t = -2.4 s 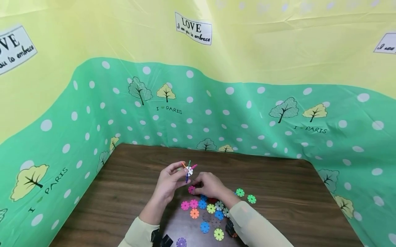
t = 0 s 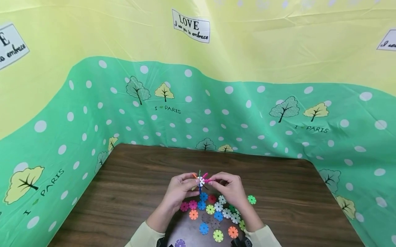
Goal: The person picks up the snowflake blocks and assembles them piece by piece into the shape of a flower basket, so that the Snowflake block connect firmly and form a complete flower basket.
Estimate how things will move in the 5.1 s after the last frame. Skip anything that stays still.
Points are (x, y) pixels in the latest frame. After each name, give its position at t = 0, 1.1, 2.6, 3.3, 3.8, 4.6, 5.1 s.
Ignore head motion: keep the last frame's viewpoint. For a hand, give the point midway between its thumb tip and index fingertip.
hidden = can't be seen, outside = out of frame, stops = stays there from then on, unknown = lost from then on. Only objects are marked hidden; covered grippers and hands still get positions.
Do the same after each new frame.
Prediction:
light green snowflake block: hidden hidden (228, 178) (211, 181) (210, 183) (208, 184) (207, 185)
right hand: (216, 183) (225, 183) (237, 177) (219, 181) (217, 182) (216, 183) (215, 185)

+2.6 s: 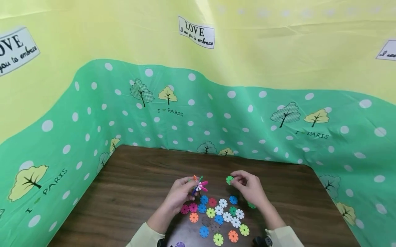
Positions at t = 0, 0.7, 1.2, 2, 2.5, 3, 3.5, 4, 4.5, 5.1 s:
light green snowflake block: (230, 180) (212, 183) (211, 186) (209, 187) (208, 188) (204, 188) (202, 190) (203, 190) (204, 192) (205, 194)
blue snowflake block: (233, 200) (233, 200) (233, 200) (233, 200) (233, 200) (233, 200) (233, 199) (234, 197) (217, 183) (211, 185)
right hand: (237, 180) (221, 183) (218, 185) (217, 186) (216, 188) (232, 189) (240, 199) (241, 198) (223, 182) (217, 185)

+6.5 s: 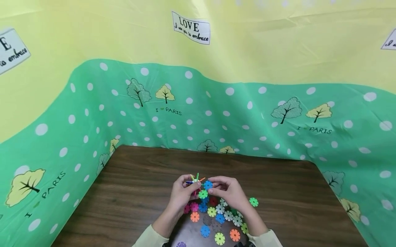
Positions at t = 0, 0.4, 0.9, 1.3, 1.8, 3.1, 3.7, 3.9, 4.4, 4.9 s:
light green snowflake block: (203, 194) (195, 192) (193, 193) (193, 193) (193, 194) (196, 196) (195, 197) (194, 197) (189, 192) (187, 192)
blue snowflake block: (208, 185) (204, 187) (203, 189) (203, 189) (202, 192) (205, 194) (204, 195) (203, 195) (196, 191) (193, 192)
white snowflake block: (224, 202) (224, 202) (224, 202) (223, 203) (222, 196) (209, 186) (207, 187) (208, 187) (202, 186) (201, 187)
right hand: (215, 186) (227, 187) (239, 202) (230, 204) (230, 195) (216, 185) (214, 188) (214, 188) (213, 189) (211, 199)

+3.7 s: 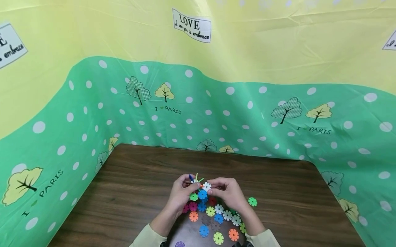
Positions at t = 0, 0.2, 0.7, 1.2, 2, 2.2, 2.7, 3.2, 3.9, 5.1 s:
light green snowflake block: (194, 197) (193, 196) (188, 192) (186, 192) (187, 192) (187, 192) hidden hidden hidden (181, 176)
blue snowflake block: (203, 195) (202, 194) (195, 191) (193, 192) (193, 193) (193, 193) (194, 195) (194, 196) (195, 196) hidden
white snowflake block: (207, 187) (207, 187) (201, 185) (200, 187) (201, 188) (201, 189) (202, 192) (202, 193) (203, 193) (191, 188)
blue snowflake block: (204, 200) (204, 200) (204, 200) (203, 198) (205, 192) (209, 181) (208, 183) (207, 184) (206, 184) (200, 185)
right hand: (213, 188) (213, 188) (212, 188) (210, 198) (213, 192) (215, 183) (216, 182) (215, 185) (213, 185) (219, 199)

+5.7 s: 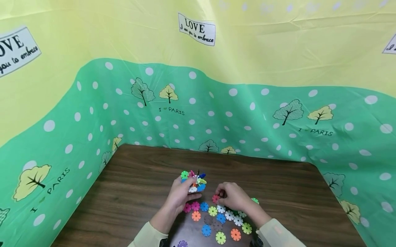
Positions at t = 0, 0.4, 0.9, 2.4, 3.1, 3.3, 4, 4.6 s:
light green snowflake block: (185, 175) (186, 176) (185, 176) (187, 174) (190, 165) (191, 165) (194, 168) (192, 169)
blue snowflake block: (184, 181) (185, 182) (185, 182) (186, 182) (184, 171) (185, 170) (188, 172) (188, 176)
white snowflake block: (193, 189) (193, 191) (193, 191) (193, 191) (183, 178) (183, 178) (185, 179) (187, 183)
blue snowflake block: (201, 187) (201, 189) (201, 190) (200, 191) (191, 185) (192, 185) (193, 188) (196, 190)
red snowflake block: (216, 199) (215, 184) (211, 183) (208, 186) (199, 185) (200, 185) (200, 188) (204, 189)
blue snowflake block: (204, 207) (204, 207) (204, 207) (204, 207) (204, 207) (205, 205) (212, 187) (213, 186)
right hand: (223, 200) (221, 186) (218, 184) (216, 188) (210, 205) (209, 208) (216, 190) (219, 186)

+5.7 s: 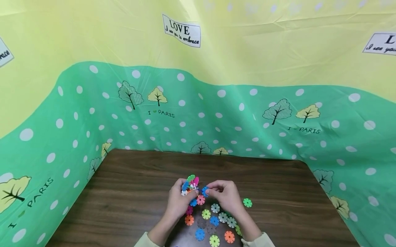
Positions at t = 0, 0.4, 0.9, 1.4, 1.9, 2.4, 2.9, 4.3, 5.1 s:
light green snowflake block: (191, 178) (191, 179) (187, 177) (188, 177) (186, 173) (186, 172) (186, 172) (194, 176) (196, 175)
blue snowflake block: (186, 185) (186, 185) (182, 184) (183, 184) (180, 180) (179, 178) (179, 178) (186, 179) (188, 178)
white snowflake block: (184, 193) (184, 193) (181, 191) (183, 192) (179, 187) (177, 185) (177, 185) (181, 187) (183, 185)
blue snowflake block: (194, 202) (193, 203) (191, 200) (193, 201) (188, 196) (186, 194) (186, 195) (188, 199) (189, 198)
red snowflake block: (200, 200) (200, 200) (198, 197) (201, 198) (196, 194) (193, 194) (193, 194) (195, 201) (195, 200)
white snowflake block: (215, 208) (215, 208) (215, 208) (215, 208) (215, 208) (215, 208) (215, 208) (207, 188) (206, 188)
left hand: (200, 188) (200, 188) (197, 186) (200, 187) (198, 183) (195, 181) (196, 182) (200, 186) (198, 184)
right hand: (212, 191) (211, 191) (209, 190) (210, 187) (216, 186) (223, 206) (221, 208) (214, 187) (213, 187)

